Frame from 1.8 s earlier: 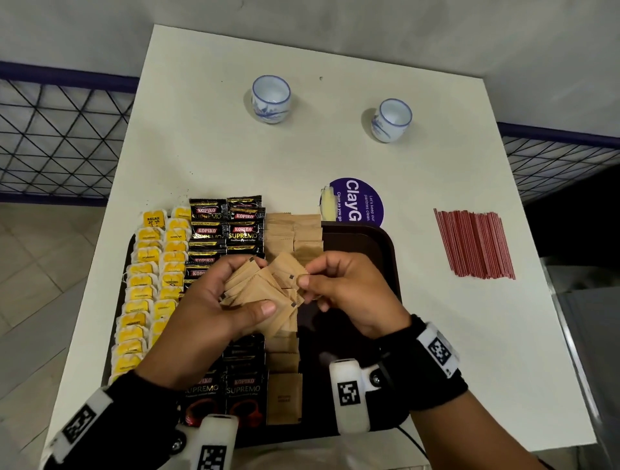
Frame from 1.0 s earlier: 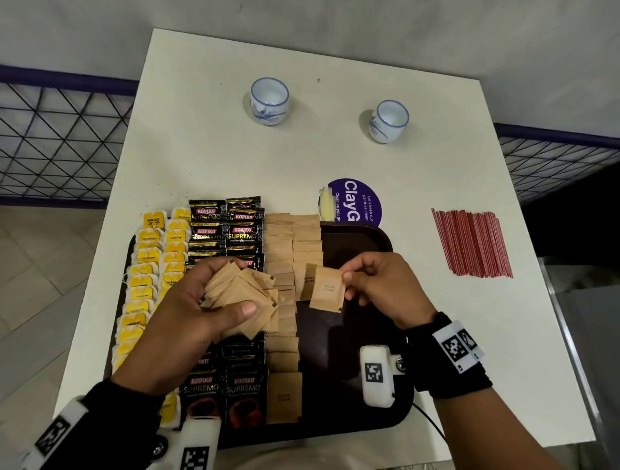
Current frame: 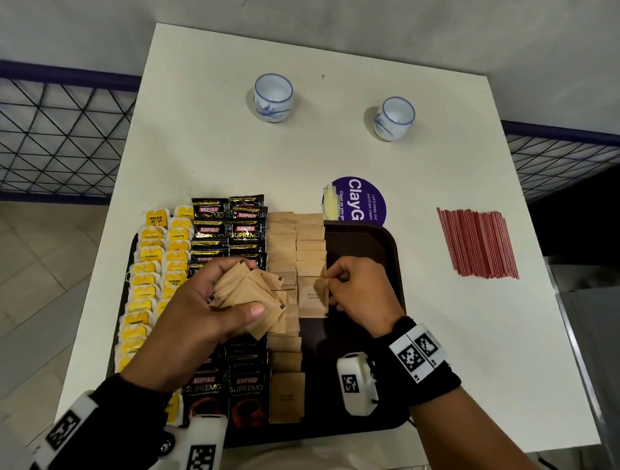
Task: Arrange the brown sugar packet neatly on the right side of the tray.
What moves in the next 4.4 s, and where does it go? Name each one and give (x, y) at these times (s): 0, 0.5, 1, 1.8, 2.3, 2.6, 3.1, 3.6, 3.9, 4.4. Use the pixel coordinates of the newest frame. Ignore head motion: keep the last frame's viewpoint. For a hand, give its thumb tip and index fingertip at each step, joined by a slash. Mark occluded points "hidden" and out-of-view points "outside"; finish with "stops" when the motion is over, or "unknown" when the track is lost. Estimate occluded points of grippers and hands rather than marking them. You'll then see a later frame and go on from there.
bunch of brown sugar packets: (250, 298) (256, 299) (272, 294) (264, 294) (249, 299) (250, 299) (257, 299) (275, 291) (287, 308) (299, 309)
brown sugar packet: hidden hidden (285, 278) (317, 279) (320, 312) (314, 313) (312, 315) (316, 333) stops
left hand: (259, 313)/(256, 267) (266, 315)/(263, 270) (288, 288)/(287, 263) (274, 298)/(274, 260) (258, 305)/(254, 263) (252, 304)/(252, 264) (257, 304)/(258, 262) (278, 282)/(282, 263) (301, 291)/(303, 268) (291, 307)/(299, 269)
right hand: (323, 280)/(324, 281) (325, 277)/(327, 275) (282, 302)/(293, 277) (331, 278)/(333, 277) (336, 310)/(335, 312) (324, 306)/(329, 310) (328, 308)/(329, 311) (288, 312)/(303, 274) (289, 306)/(303, 275) (309, 279)/(312, 274)

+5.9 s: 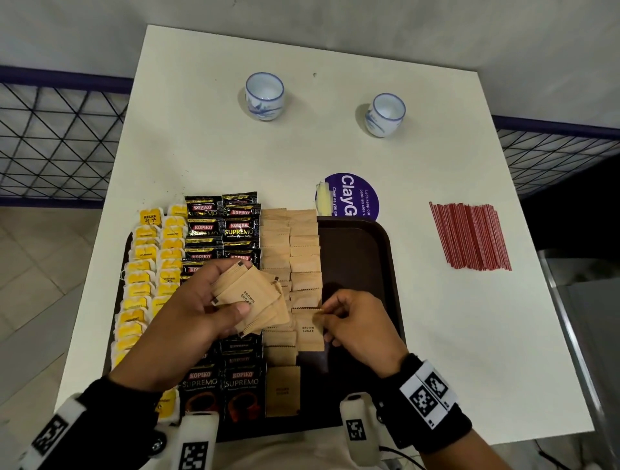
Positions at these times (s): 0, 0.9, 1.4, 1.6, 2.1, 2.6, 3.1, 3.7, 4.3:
bunch of brown sugar packets: (251, 298) (269, 297) (267, 299) (257, 296) (255, 297) (255, 299) (259, 300) (278, 301) (271, 303)
brown sugar packet: (248, 297) (274, 293) (304, 271) (329, 301) (316, 346) (311, 344) (310, 340) stops
brown sugar packet: hidden hidden (264, 293) (249, 290) (247, 294) (248, 296) (251, 296) (278, 289) (337, 278)
left hand: (247, 305)/(253, 265) (269, 302)/(272, 265) (271, 304)/(277, 268) (257, 299)/(263, 264) (254, 302)/(260, 268) (255, 304)/(261, 269) (258, 304)/(264, 269) (290, 307)/(289, 278) (274, 329)/(276, 278)
right hand: (318, 318)/(321, 317) (295, 301)/(304, 285) (325, 266)/(327, 265) (348, 284)/(344, 284) (328, 326)/(324, 328) (320, 323)/(318, 324) (318, 319)/(317, 321) (288, 298)/(298, 288) (338, 267)/(341, 266)

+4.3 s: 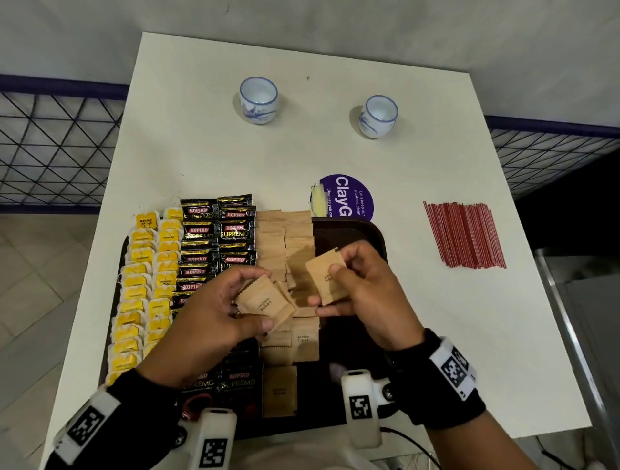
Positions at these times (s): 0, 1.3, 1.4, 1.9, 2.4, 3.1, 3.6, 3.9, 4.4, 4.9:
bunch of brown sugar packets: (266, 303) (254, 304) (254, 304) (256, 306) (272, 300) (259, 309) (259, 315) (260, 313) (265, 305) (284, 297)
brown sugar packet: (328, 276) (308, 355) (306, 354) (303, 352) (304, 350) (304, 350) (304, 350) (304, 350) hidden hidden
brown sugar packet: (264, 303) (252, 303) (252, 303) (255, 305) (275, 293) (327, 344) (317, 369) (310, 367) (303, 359) (305, 364)
brown sugar packet: hidden hidden hidden hidden hidden (261, 309) (261, 315) (262, 313) (268, 304) (304, 288)
left hand: (270, 329)/(271, 278) (259, 326)/(258, 277) (260, 327)/(258, 277) (260, 330)/(260, 280) (291, 319)/(291, 294) (259, 315)/(266, 283) (258, 322)/(267, 289) (259, 319)/(267, 287) (266, 313)/(273, 280) (295, 306)/(294, 268)
right hand: (332, 267)/(335, 266) (316, 339)/(317, 339) (313, 337)/(317, 337) (309, 334)/(316, 332) (281, 301)/(288, 289) (338, 331)/(329, 328) (329, 351)/(325, 353) (319, 351)/(320, 351) (313, 345)/(321, 341) (303, 294)/(314, 290)

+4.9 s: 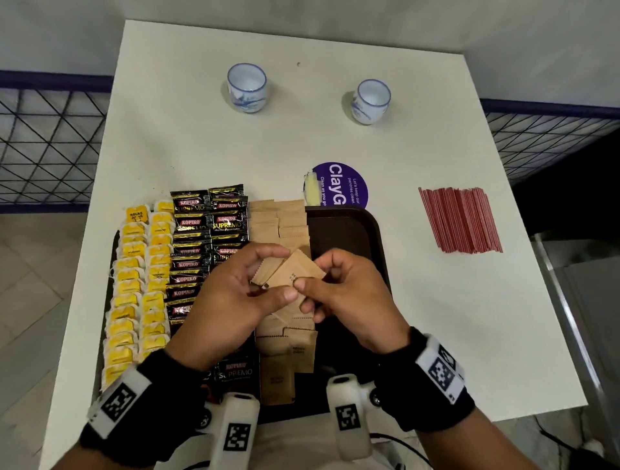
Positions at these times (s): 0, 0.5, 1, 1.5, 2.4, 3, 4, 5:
bunch of brown sugar packets: (277, 286) (268, 290) (258, 296) (258, 303) (266, 301) (257, 303) (255, 308) (309, 326)
brown sugar packet: (296, 276) (333, 272) (322, 358) (306, 368) (302, 368) (302, 368) hidden hidden
brown sugar packet: hidden (274, 295) (263, 304) (262, 314) (276, 310) (317, 324) (306, 366) (307, 376)
left hand: (289, 295)/(287, 257) (260, 303)/(270, 264) (249, 312)/(258, 275) (249, 322)/(256, 284) (260, 320)/(263, 285) (249, 310)/(258, 289) (246, 315)/(249, 290) (292, 324)/(296, 309)
right hand: (296, 282)/(308, 278) (338, 272)/(335, 268) (338, 348)/(335, 348) (317, 352)/(320, 350) (301, 318)/(310, 311) (331, 313)/(335, 313) (313, 349)/(322, 344) (326, 326)/(328, 325)

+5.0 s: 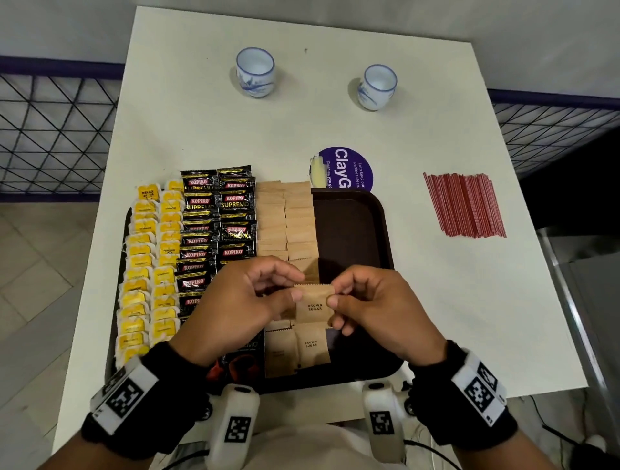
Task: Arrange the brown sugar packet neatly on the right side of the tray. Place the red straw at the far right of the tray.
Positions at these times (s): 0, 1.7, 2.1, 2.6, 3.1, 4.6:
bunch of brown sugar packets: (314, 304) (309, 348) stops

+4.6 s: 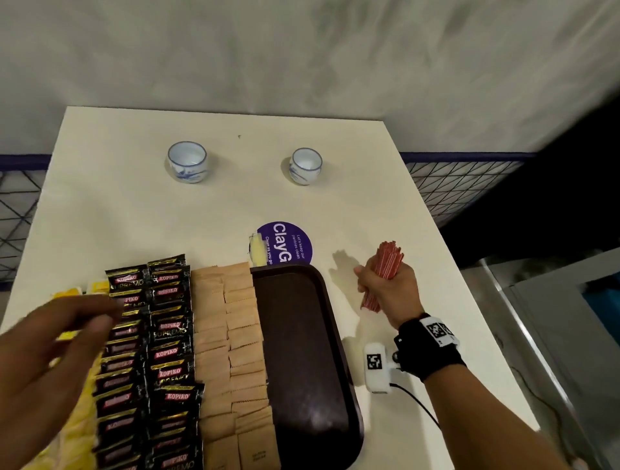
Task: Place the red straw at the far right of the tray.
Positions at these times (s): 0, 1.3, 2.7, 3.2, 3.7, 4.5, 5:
bunch of red straws: hidden (381, 272) (302, 285) (300, 290) (297, 302) (291, 308) (294, 306)

